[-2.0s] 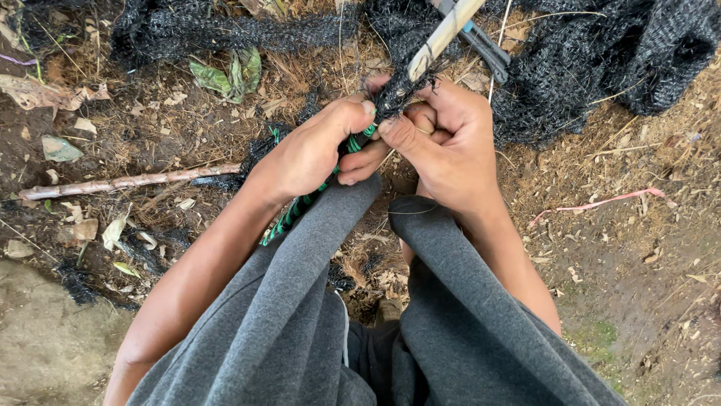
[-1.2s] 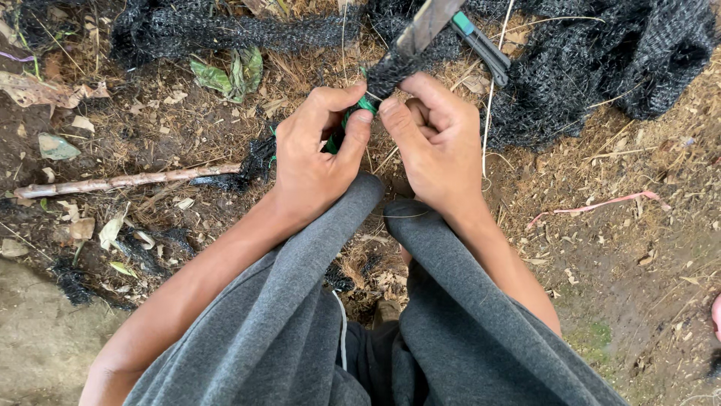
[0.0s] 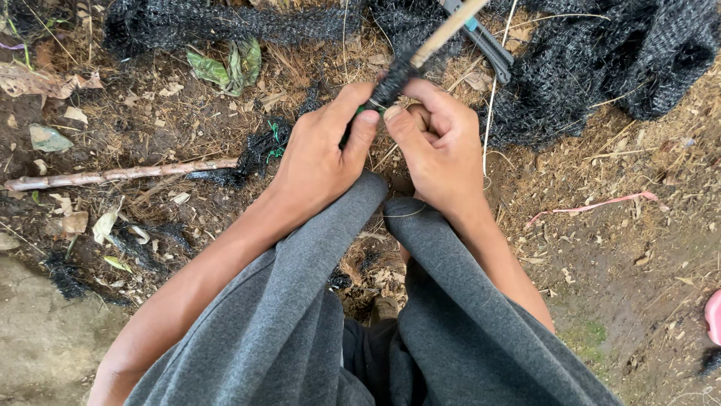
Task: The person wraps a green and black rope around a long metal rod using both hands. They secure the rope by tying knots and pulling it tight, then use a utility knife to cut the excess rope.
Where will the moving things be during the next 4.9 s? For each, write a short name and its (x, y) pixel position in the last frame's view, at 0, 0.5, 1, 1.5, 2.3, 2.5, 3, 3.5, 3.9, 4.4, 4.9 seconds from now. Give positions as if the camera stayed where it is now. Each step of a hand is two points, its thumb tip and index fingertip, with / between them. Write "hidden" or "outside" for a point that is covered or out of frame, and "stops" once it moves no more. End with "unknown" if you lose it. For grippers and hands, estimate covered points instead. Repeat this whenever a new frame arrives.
stick wrapped in green and black netting: (377, 101) (341, 86) (336, 109) (335, 97) (333, 110) (327, 90) (333, 101) (342, 96) (353, 86) (360, 105) (372, 85)
thin tan string: (381, 107) (372, 110) (378, 112) (367, 107) (359, 103) (366, 105) (369, 107) (368, 102) (368, 93) (371, 98) (401, 83)
left hand: (373, 113)/(374, 90) (337, 89)/(344, 96) (363, 116)/(336, 89) (353, 103)/(335, 107) (354, 110)/(341, 105) (343, 98)/(343, 96) (358, 103)/(348, 84) (361, 104)/(350, 62) (359, 96)/(355, 96) (350, 84)/(335, 83) (365, 104)/(358, 110)
right hand: (391, 112)/(393, 94) (388, 118)/(384, 103) (395, 118)/(390, 111) (388, 119)/(380, 111) (381, 118)/(374, 110) (383, 118)/(377, 111) (384, 117)/(378, 110) (385, 114)/(379, 106) (385, 108)/(377, 100) (380, 108)/(377, 89) (398, 93)/(390, 81)

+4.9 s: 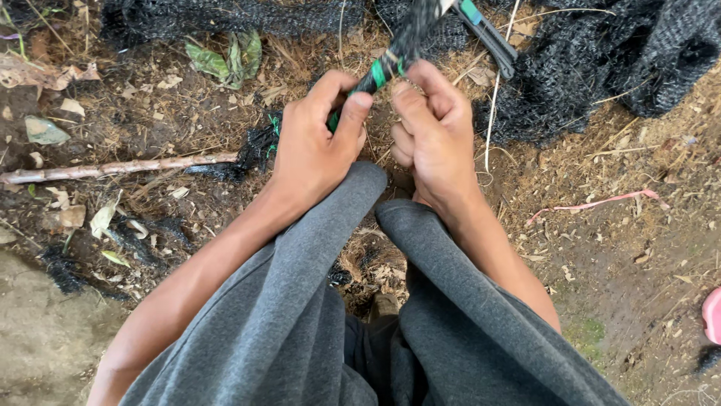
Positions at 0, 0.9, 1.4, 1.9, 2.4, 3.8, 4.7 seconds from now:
stick wrapped in green and black netting: (374, 79) (384, 98) (341, 80) (271, 129) (266, 131) (269, 125) (268, 154)
thin tan string: (403, 77) (402, 78) (372, 78) (363, 83) (355, 87) stops
left hand: (367, 98)/(360, 104) (382, 108)/(373, 109) (330, 64)/(345, 107) (277, 2)/(303, 23) (263, 3)/outside (264, 35)/(270, 17) (256, 19)/(288, 22)
right hand: (400, 87)/(392, 76) (412, 80)/(403, 73) (393, 88)/(377, 72) (387, 105)/(366, 99) (381, 112)/(361, 102) (379, 119)/(360, 107) (385, 116)/(364, 105)

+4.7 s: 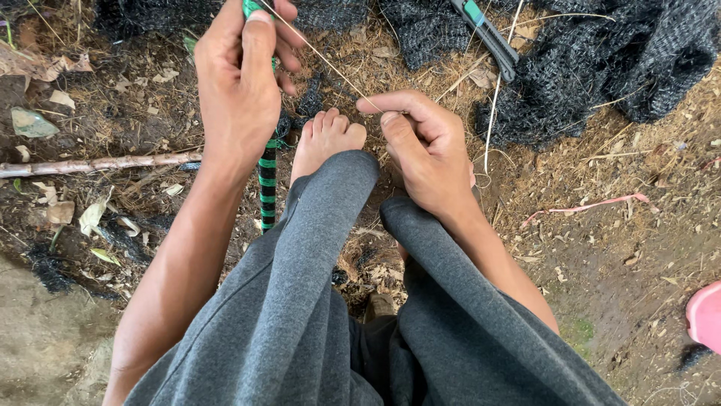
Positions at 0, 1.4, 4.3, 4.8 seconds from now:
stick wrapped in green and black netting: (268, 152) (277, 154) (262, 3) outside
thin tan string: (354, 89) (357, 89) (379, 14) (361, 63)
left hand: (259, 14)/(291, 18) (314, 41)/(285, 22) outside outside
right hand: (387, 116)/(367, 105) (384, 117)/(366, 104) (445, 68)/(420, 46) (428, 101)/(406, 78)

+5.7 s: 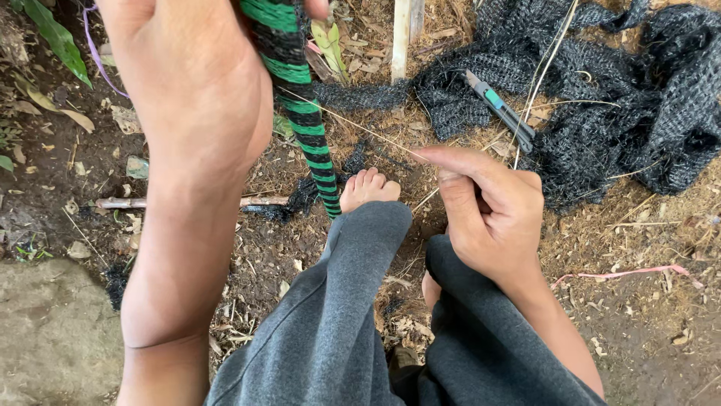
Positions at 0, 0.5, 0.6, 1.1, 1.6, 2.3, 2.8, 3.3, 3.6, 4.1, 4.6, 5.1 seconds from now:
stick wrapped in green and black netting: (302, 107) (281, 126) (283, 123) (266, 107) (249, 117) (233, 126) (249, 107) (250, 130) (237, 135) (239, 148) (256, 141) (285, 133)
thin tan string: (400, 147) (403, 157) (408, 156) (402, 153) (398, 149) (422, 164) (420, 157) (414, 161) (405, 165) (402, 170) (390, 161) (410, 179)
left hand: outside/(269, 1) outside/(204, 46) outside/(215, 46) outside/(153, 52) outside/(135, 79) (42, 6)/(117, 115) outside/(126, 112) (86, 26)/(142, 122) (84, 38)/(141, 133) (116, 68)/(154, 155) (118, 72)/(160, 152) outside/(165, 98)
right hand: (444, 167)/(427, 150) (453, 168)/(436, 155) (454, 164)/(438, 152) (452, 165)/(433, 151) (441, 157)/(427, 146) (474, 163)/(459, 157) (464, 158)/(452, 150) (457, 154)/(444, 150) (448, 161)/(434, 156) (440, 163)/(426, 156) (425, 157)/(413, 150) (450, 178)/(440, 176)

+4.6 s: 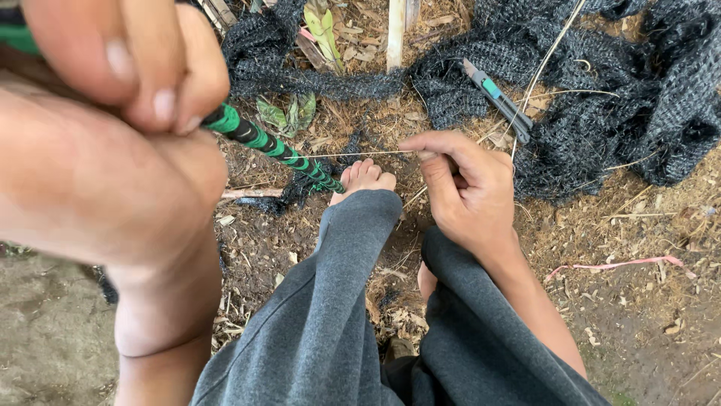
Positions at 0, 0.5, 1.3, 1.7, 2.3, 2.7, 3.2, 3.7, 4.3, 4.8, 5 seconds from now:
stick wrapped in green and black netting: (246, 132) (275, 123) (277, 115) (251, 107) (269, 101) (279, 106) (269, 100) (270, 95) (255, 112) (250, 107) (247, 114)
thin tan string: (385, 152) (405, 171) (379, 149) (367, 159) (355, 165) (297, 190) (342, 172) (360, 150) (361, 157) (345, 163) (348, 160)
left hand: (96, 58)/(146, 143) outside/(148, 86) outside/(173, 81) outside/(179, 75) outside/(178, 71) outside/(169, 72) outside/(169, 69) outside/(191, 66) outside/(206, 64) outside/(220, 60) outside/(219, 61)
right hand: (421, 148)/(409, 141) (447, 170)/(436, 167) (412, 144)/(403, 140) (401, 158)/(389, 153) (393, 174)/(379, 171) (330, 230)/(315, 216) (370, 193)/(354, 181) (398, 156)/(381, 150) (398, 160)/(380, 152) (382, 170)/(366, 161) (385, 163)/(366, 154)

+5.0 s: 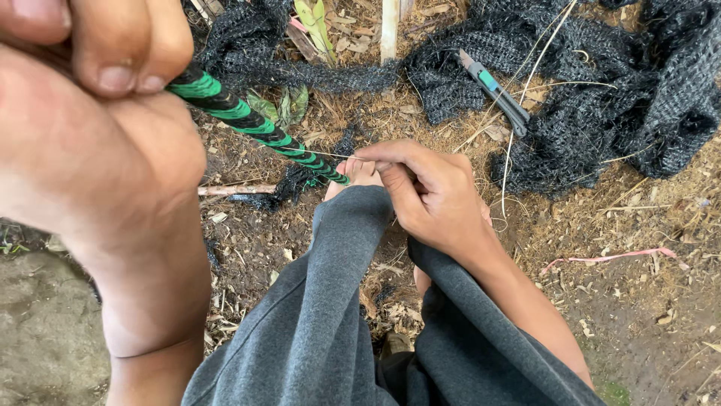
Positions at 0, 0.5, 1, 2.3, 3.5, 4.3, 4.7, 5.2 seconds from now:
stick wrapped in green and black netting: (233, 111) (230, 117) (253, 102) (252, 103) (265, 106) (294, 102) (275, 100) (287, 105)
thin tan string: (341, 156) (331, 162) (306, 180) (331, 141) (336, 145) (345, 139) (335, 143) (335, 147)
left hand: outside/(202, 54) outside/(210, 56) (150, 0)/(218, 56) (193, 25)/(249, 56) (245, 46)/(288, 59) (268, 55)/(306, 60) (290, 64)/(321, 66) (304, 77)/(332, 72)
right hand: (380, 158)/(360, 150) (374, 169)/(357, 162) (341, 204)/(321, 188) (371, 151)/(351, 141) (369, 140)/(346, 140) (373, 134)/(356, 127) (354, 147)/(337, 134) (350, 142)/(334, 138)

